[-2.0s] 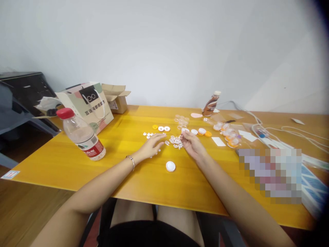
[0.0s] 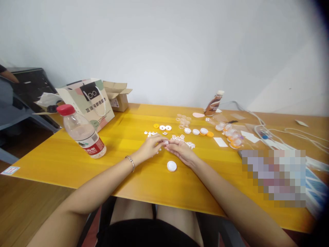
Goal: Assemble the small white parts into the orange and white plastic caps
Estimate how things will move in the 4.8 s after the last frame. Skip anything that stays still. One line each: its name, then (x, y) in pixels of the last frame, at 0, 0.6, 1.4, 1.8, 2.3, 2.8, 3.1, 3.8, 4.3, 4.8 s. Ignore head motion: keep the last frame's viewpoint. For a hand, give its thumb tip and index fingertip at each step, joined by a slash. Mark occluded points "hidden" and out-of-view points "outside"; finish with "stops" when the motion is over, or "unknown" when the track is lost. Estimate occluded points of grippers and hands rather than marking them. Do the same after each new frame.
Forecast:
white plastic cap: (172, 165) (172, 165) (172, 165) (172, 165) (172, 165) (172, 165) (171, 164) (170, 156) (170, 157) (170, 153)
white plastic disc: (167, 143) (166, 144) (166, 141) (166, 141) (166, 142) (164, 140) (166, 143) (169, 151) stops
small white patterned plate: (166, 142) (166, 142) (166, 139) (166, 140) (166, 141) (164, 139) (166, 142) (170, 150) stops
left hand: (165, 143)/(169, 141) (164, 143)/(170, 141) (166, 142)/(166, 137) (166, 141)/(165, 140) (166, 141)/(164, 142) (165, 140)/(164, 139) (167, 144)/(167, 141) (169, 153)/(173, 151) (170, 153)/(172, 155) (169, 152)/(171, 151)
right hand: (167, 146)/(167, 142) (167, 146)/(168, 144) (169, 143)/(169, 142) (168, 143)/(169, 143) (167, 145)/(168, 145) (171, 157)/(173, 149) (173, 172)/(171, 161) (170, 159)/(171, 154) (170, 158)/(171, 155) (169, 157)/(169, 153)

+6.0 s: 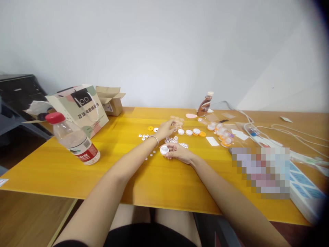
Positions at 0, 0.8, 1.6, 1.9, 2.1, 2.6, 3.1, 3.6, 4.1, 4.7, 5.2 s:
white plastic cap: (164, 151) (164, 150) (161, 149) (161, 148) (160, 149) (160, 149) (161, 149) (159, 151) (159, 150) (161, 145) (161, 148)
clear plastic dome lid: (176, 126) (161, 145) (159, 143) (158, 143) (159, 143) (159, 145) (160, 145) (158, 148) (158, 146) (161, 140) (159, 143)
left hand: (176, 128)/(176, 123) (162, 147)/(161, 144) (160, 143)/(156, 142) (160, 141)/(155, 140) (158, 140)/(156, 139) (158, 143)/(159, 140) (156, 145)/(162, 139) (157, 143)/(153, 145) (159, 144)/(158, 142) (156, 136)/(161, 130) (161, 142)/(157, 140)
right hand: (166, 155)/(162, 148) (163, 153)/(160, 151) (158, 150)/(156, 149) (158, 150)/(158, 149) (159, 150)/(158, 151) (158, 151)/(156, 150) (160, 152)/(159, 151) (157, 153)/(154, 149) (157, 152)/(154, 148) (161, 146)/(159, 147) (158, 149)/(157, 149)

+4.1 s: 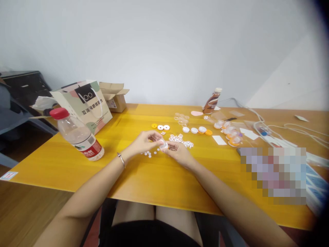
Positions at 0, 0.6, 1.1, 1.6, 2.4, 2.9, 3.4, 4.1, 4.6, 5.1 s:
left hand: (163, 143)/(162, 140) (161, 134)/(166, 128) (166, 140)/(161, 138) (163, 137)/(162, 128) (162, 137)/(163, 129) (162, 142)/(169, 135) (162, 143)/(165, 139) (163, 142)/(162, 144) (168, 146)/(167, 145) (173, 169)/(173, 168)
right hand: (162, 150)/(159, 146) (166, 144)/(164, 145) (162, 147)/(162, 147) (165, 146)/(164, 147) (163, 148)/(163, 149) (164, 148)/(162, 149) (163, 149)/(161, 146) (163, 150)/(161, 150) (164, 151)/(165, 151) (216, 127)/(222, 124)

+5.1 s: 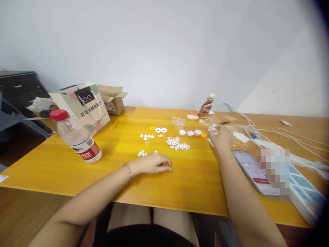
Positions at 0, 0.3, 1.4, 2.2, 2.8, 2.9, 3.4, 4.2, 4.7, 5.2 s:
orange plastic disc: (152, 128) (152, 128) (152, 128) (152, 128) (152, 128) (152, 128) (164, 143) (166, 158) (163, 145) (160, 149)
small white gear: (141, 135) (141, 135) (141, 136) (153, 147) (164, 157) (164, 157) (164, 157) hidden hidden hidden
left hand: (171, 170)/(170, 169) (170, 172)/(171, 171) (141, 135)/(143, 136) (166, 158)/(168, 158) (151, 129)/(150, 126) (152, 131)/(152, 126) (163, 145)/(165, 137) (166, 158)/(166, 158) (162, 149)/(162, 149) (148, 139)/(148, 141)
right hand: (211, 131)/(216, 128) (213, 133)/(217, 131) (198, 129)/(197, 126) (198, 130)/(195, 128) (205, 127)/(201, 129) (205, 127)/(201, 129) (199, 127)/(198, 129) (190, 129)/(190, 129) (163, 148)/(163, 142) (162, 151)/(164, 147)

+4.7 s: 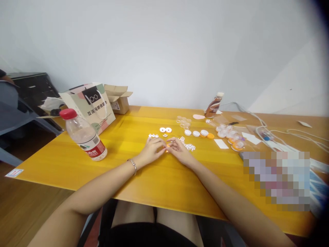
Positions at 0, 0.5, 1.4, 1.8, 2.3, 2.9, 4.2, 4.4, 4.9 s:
left hand: (166, 148)/(167, 149) (152, 139)/(153, 141) (151, 142)/(151, 144) (150, 140)/(150, 141) (164, 148)/(164, 148) (165, 149)/(165, 149) (161, 148)/(168, 145) (164, 145)/(168, 140) (166, 145)/(166, 144)

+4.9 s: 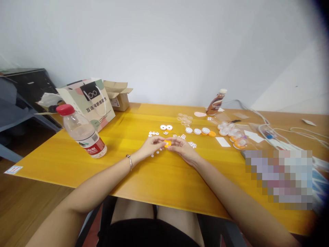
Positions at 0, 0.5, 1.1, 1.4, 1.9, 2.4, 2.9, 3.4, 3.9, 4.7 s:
left hand: (166, 143)/(167, 141) (167, 143)/(167, 143) (166, 143)/(166, 143) (167, 144)/(166, 143) (166, 145)/(165, 142) (150, 146)/(149, 146) (150, 146)/(150, 147) (147, 147)/(149, 148) (155, 141)/(157, 141) (164, 141)/(164, 142)

